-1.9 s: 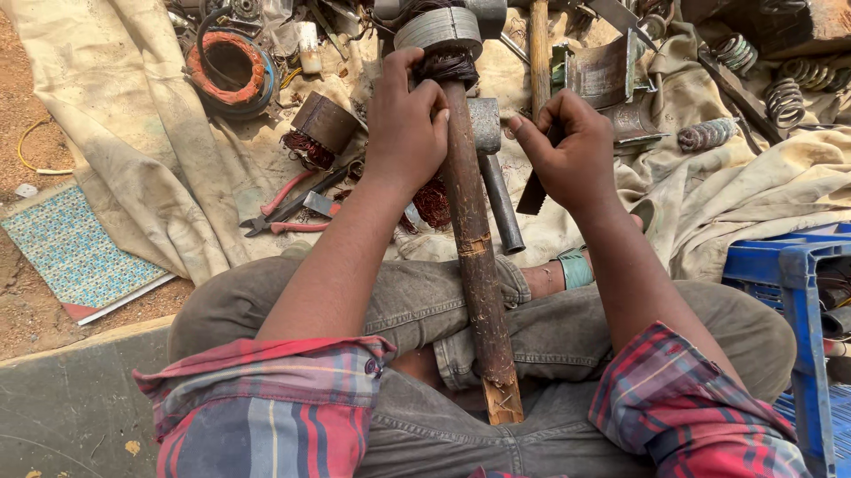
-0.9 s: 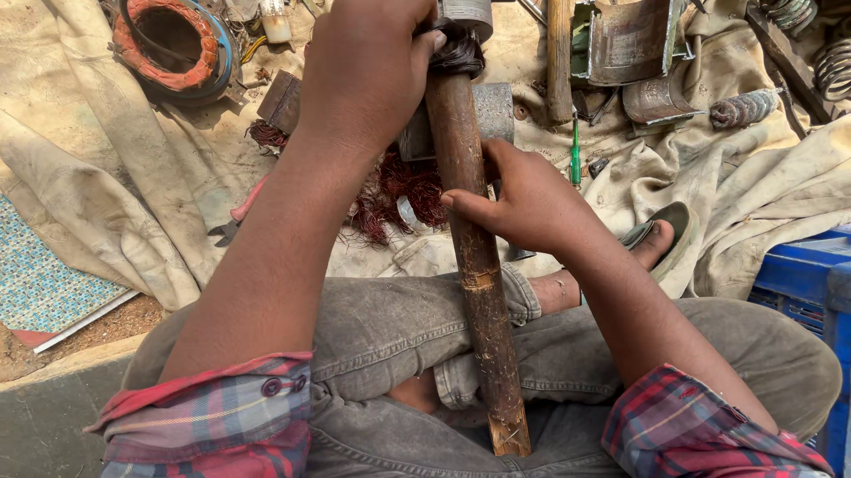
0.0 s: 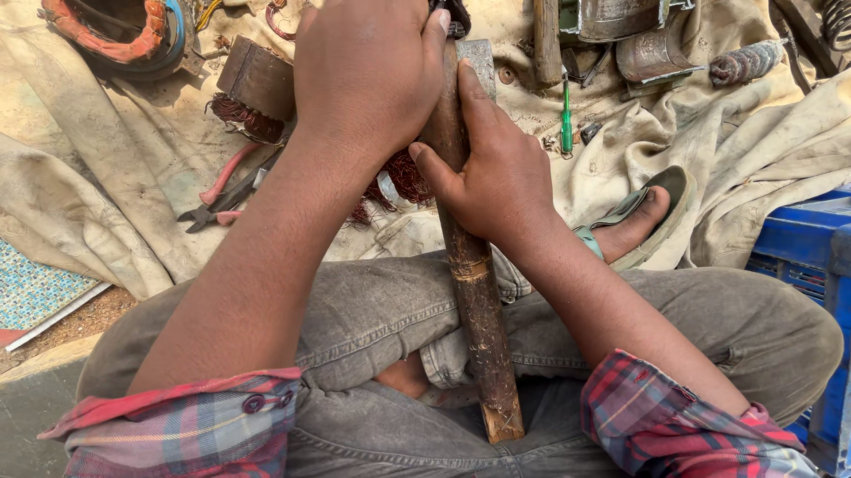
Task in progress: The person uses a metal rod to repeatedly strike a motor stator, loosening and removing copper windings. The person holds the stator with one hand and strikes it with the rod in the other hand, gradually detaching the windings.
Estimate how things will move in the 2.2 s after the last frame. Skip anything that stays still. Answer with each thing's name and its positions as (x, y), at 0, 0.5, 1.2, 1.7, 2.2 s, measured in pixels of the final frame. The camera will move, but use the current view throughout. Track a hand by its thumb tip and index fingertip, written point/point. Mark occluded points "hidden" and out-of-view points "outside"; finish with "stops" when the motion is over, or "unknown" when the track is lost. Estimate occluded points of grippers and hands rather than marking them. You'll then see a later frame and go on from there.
motor stator with dark copper windings: (447, 11) (418, 5) outside outside outside
left hand: (437, 10)/(415, 18) (455, 43)/(428, 65) outside (435, 3)/outside (514, 182)/(539, 61)
right hand: (417, 153)/(473, 54) (432, 148)/(467, 53) (454, 139)/(465, 54) (464, 88)/(468, 42) (618, 27)/outside

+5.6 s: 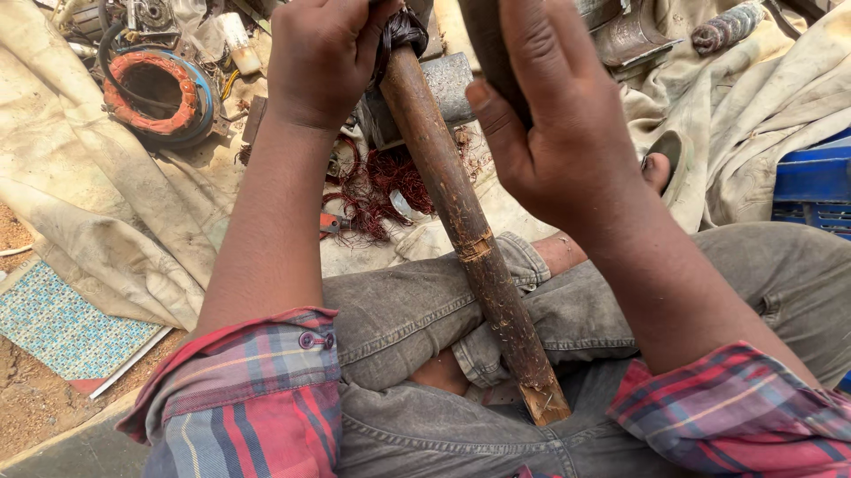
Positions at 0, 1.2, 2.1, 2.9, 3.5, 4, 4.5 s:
motor stator with dark copper windings: (400, 20) outside (395, 2) outside (398, 10) (385, 11) (390, 24)
flat dark metal blade: hidden outside outside outside outside (344, 4) hidden
dark round metal rod: (489, 46) (450, 8) outside (524, 25) (501, 19) (521, 30) (475, 38)
left hand: outside outside outside outside (401, 8)/outside (361, 14)/(354, 2) (373, 12)/(366, 7)
right hand: (498, 90)/outside (463, 88)/outside (467, 48)/outside (486, 17)/outside (472, 57)/outside (465, 50)/outside (439, 82)/outside

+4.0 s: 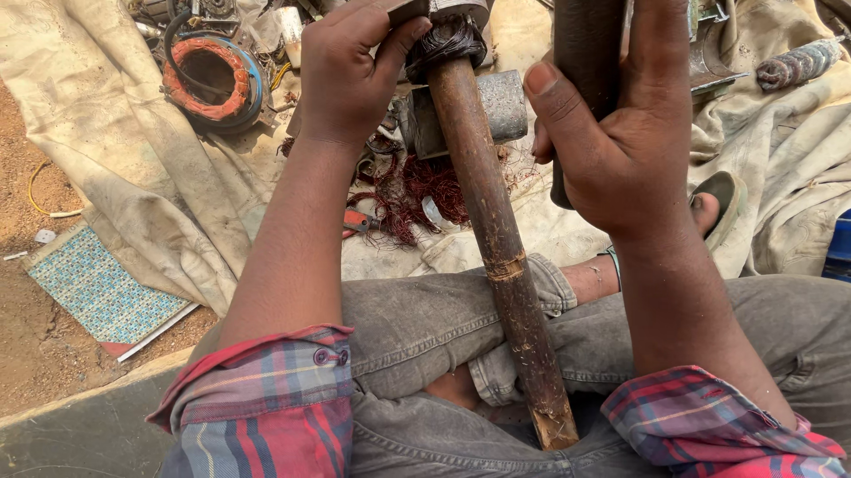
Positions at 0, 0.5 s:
dark round metal rod: (588, 56) (536, 61)
right hand: (529, 74)/outside (496, 103)/(546, 3)

